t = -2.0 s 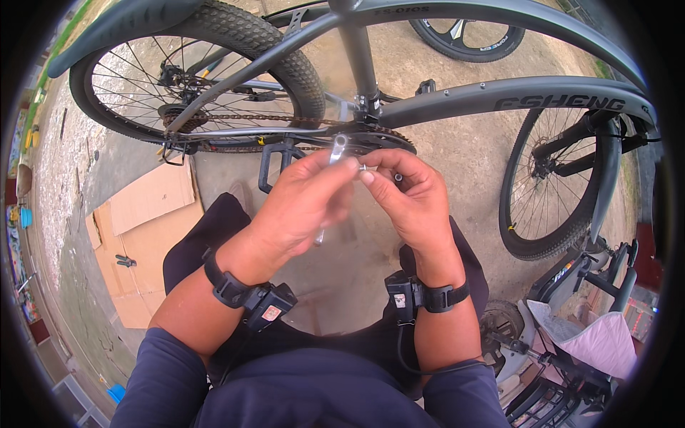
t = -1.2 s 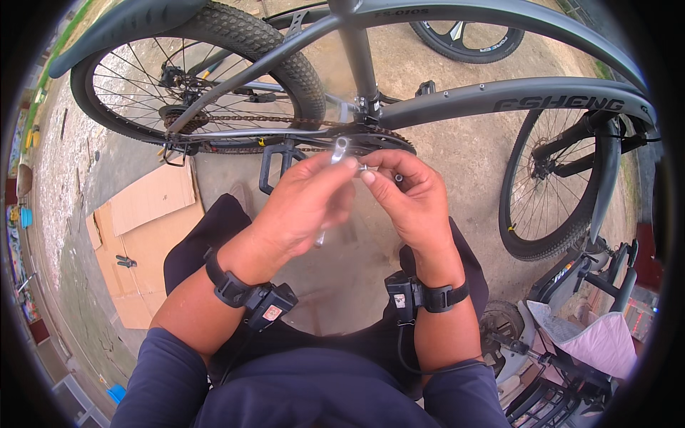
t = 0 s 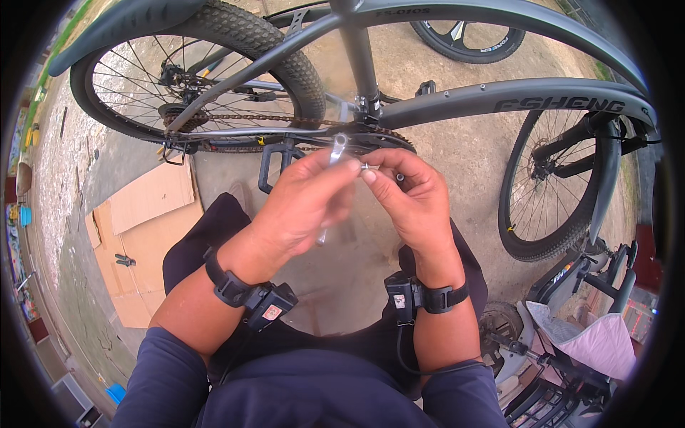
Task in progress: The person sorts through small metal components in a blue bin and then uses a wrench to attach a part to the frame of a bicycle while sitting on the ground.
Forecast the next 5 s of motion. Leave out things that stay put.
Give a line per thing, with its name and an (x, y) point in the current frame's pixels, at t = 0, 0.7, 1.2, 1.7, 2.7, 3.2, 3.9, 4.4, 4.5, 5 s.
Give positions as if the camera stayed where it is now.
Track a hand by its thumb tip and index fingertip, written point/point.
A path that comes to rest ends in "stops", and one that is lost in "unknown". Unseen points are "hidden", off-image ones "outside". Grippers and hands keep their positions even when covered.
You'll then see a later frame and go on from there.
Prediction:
silver ring wrench: (331, 189) (331, 190) (322, 170) (332, 118) (334, 113) (336, 109) (333, 107) (333, 128) (334, 129) (331, 105)
small silver bolt: (367, 167) (366, 165) (379, 130) (363, 108) (361, 106) stops
left hand: (353, 159)/(358, 170) (350, 157)/(356, 170) (343, 146)/(345, 152) (351, 114)/(354, 115) (353, 106)/(356, 108) (354, 104)/(356, 107) (350, 101)/(354, 107) stops
right hand: (365, 176)/(365, 163) (367, 175)/(367, 161) (378, 134)/(380, 126) (368, 104)/(370, 101) (367, 105)/(368, 102) (366, 108)/(367, 101) (365, 116)/(365, 102) (361, 117)/(361, 100) stops

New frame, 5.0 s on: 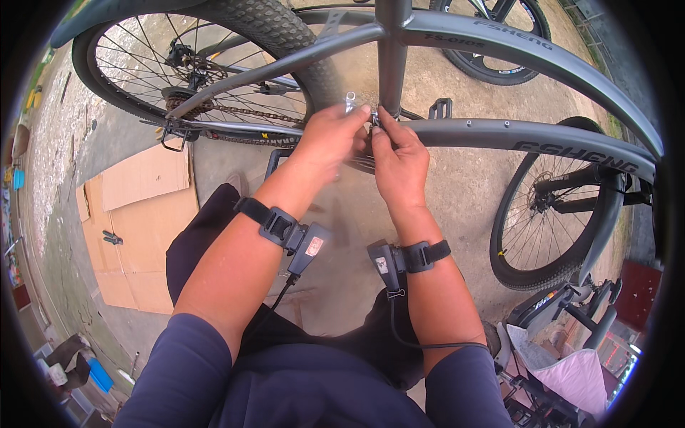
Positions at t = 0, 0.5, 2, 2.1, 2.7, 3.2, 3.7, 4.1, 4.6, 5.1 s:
silver ring wrench: (348, 112) (345, 134) (345, 137) (345, 136) (345, 137) (347, 136) (347, 137) (346, 138) (233, 123) (143, 240)
small silver bolt: (375, 118) (374, 117) (373, 118) (373, 118) (374, 118) (374, 118) (375, 118) (374, 119) (393, 115) (409, 109)
left hand: (367, 108)/(370, 118) (368, 109)/(368, 114) (367, 111)/(370, 114) (366, 108)/(369, 110) (367, 112)/(367, 115) (367, 110)/(369, 114) (368, 113)/(371, 112) (364, 117)/(369, 112) (247, 104)/(272, 88) (145, 228)/(148, 225)
right hand: (376, 132)/(380, 112) (375, 131)/(379, 111) (374, 129)/(377, 111) (374, 129)/(376, 110) (375, 130)/(377, 112) (373, 128)/(374, 109) (374, 129)/(376, 109) (375, 130)/(376, 110) (397, 126)/(399, 107) (418, 126)/(419, 109)

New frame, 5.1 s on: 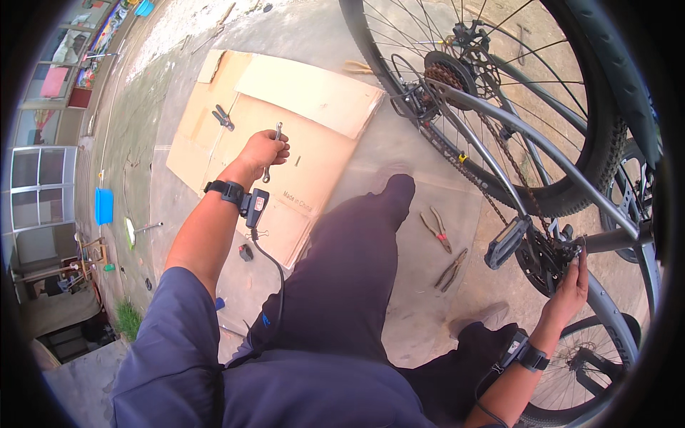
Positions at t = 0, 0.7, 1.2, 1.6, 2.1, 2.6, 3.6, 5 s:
silver ring wrench: (273, 152) (297, 173) (297, 173) (297, 173) (297, 173) (297, 173) (297, 173) hidden
left hand: (284, 143)/(288, 141) (292, 153)/(287, 146) (555, 246)/(557, 233) (562, 256)/(562, 232) (562, 259)/(564, 240) (564, 259)/(564, 238) (559, 228)/(545, 222) (569, 223)/(566, 218)
right hand: (575, 261)/(581, 247) (581, 267)/(586, 256) (572, 246)/(573, 239) (566, 245)/(566, 239) (566, 249)/(568, 242) stops

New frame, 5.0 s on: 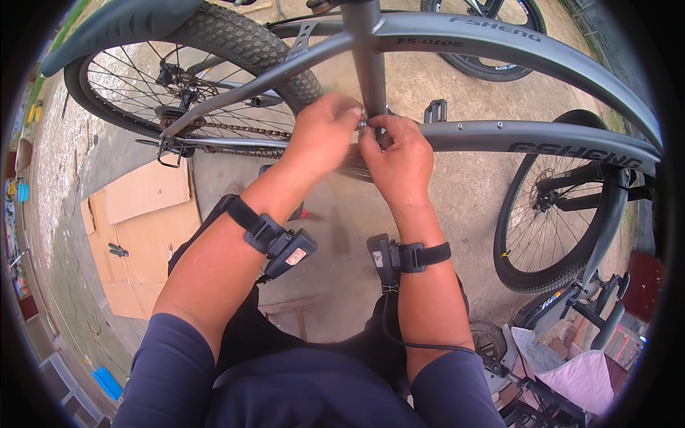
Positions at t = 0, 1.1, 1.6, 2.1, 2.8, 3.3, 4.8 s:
right hand: (373, 132)/(374, 125) (382, 129)/(382, 120) (380, 134)/(379, 134) (361, 145)/(372, 151) (374, 149)/(387, 141) (366, 152)/(376, 143) (365, 150)/(374, 145)

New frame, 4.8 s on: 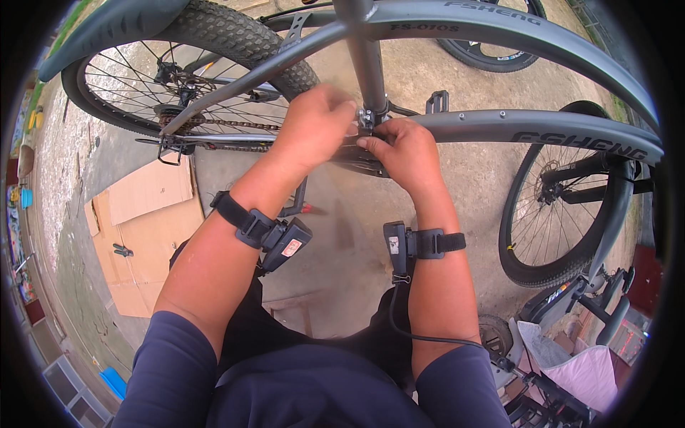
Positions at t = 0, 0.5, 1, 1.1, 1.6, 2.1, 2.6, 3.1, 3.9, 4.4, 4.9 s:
left hand: (353, 103)/(351, 106) (353, 111)/(349, 98) (353, 113)/(345, 97) (353, 113)/(344, 96) (351, 115)/(343, 94) (343, 124)/(340, 94) (342, 125)/(342, 97) (351, 119)/(349, 114) (357, 118)/(358, 117) (357, 109)/(359, 118) (356, 105)/(357, 116)
right hand: (365, 142)/(376, 136) (361, 145)/(381, 135) (372, 127)/(374, 115) (372, 126)/(372, 115) stops

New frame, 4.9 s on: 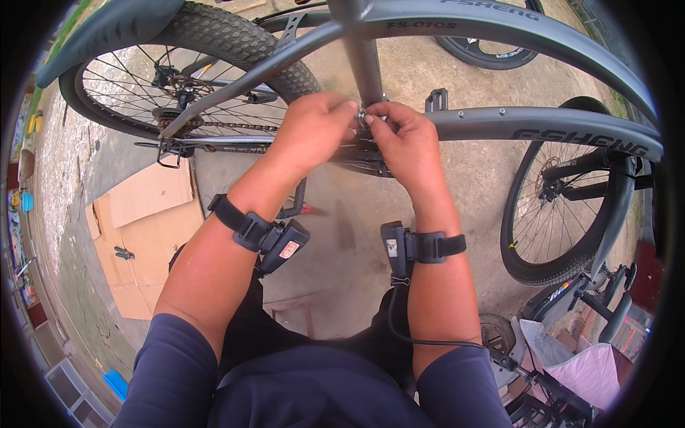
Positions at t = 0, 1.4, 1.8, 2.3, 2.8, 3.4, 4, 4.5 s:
left hand: (355, 105)/(356, 116) (357, 115)/(356, 113) (356, 116)/(356, 113) (355, 105)/(357, 113) (350, 123)/(347, 120) (348, 135)/(351, 128) (354, 148)/(352, 145) (346, 150)/(340, 148)
right hand: (375, 122)/(372, 116) (374, 122)/(372, 117) (373, 123)/(371, 115) (372, 126)/(372, 115) (368, 121)/(371, 113) (370, 124)/(368, 118) (362, 128)/(366, 118) (370, 134)/(372, 126)

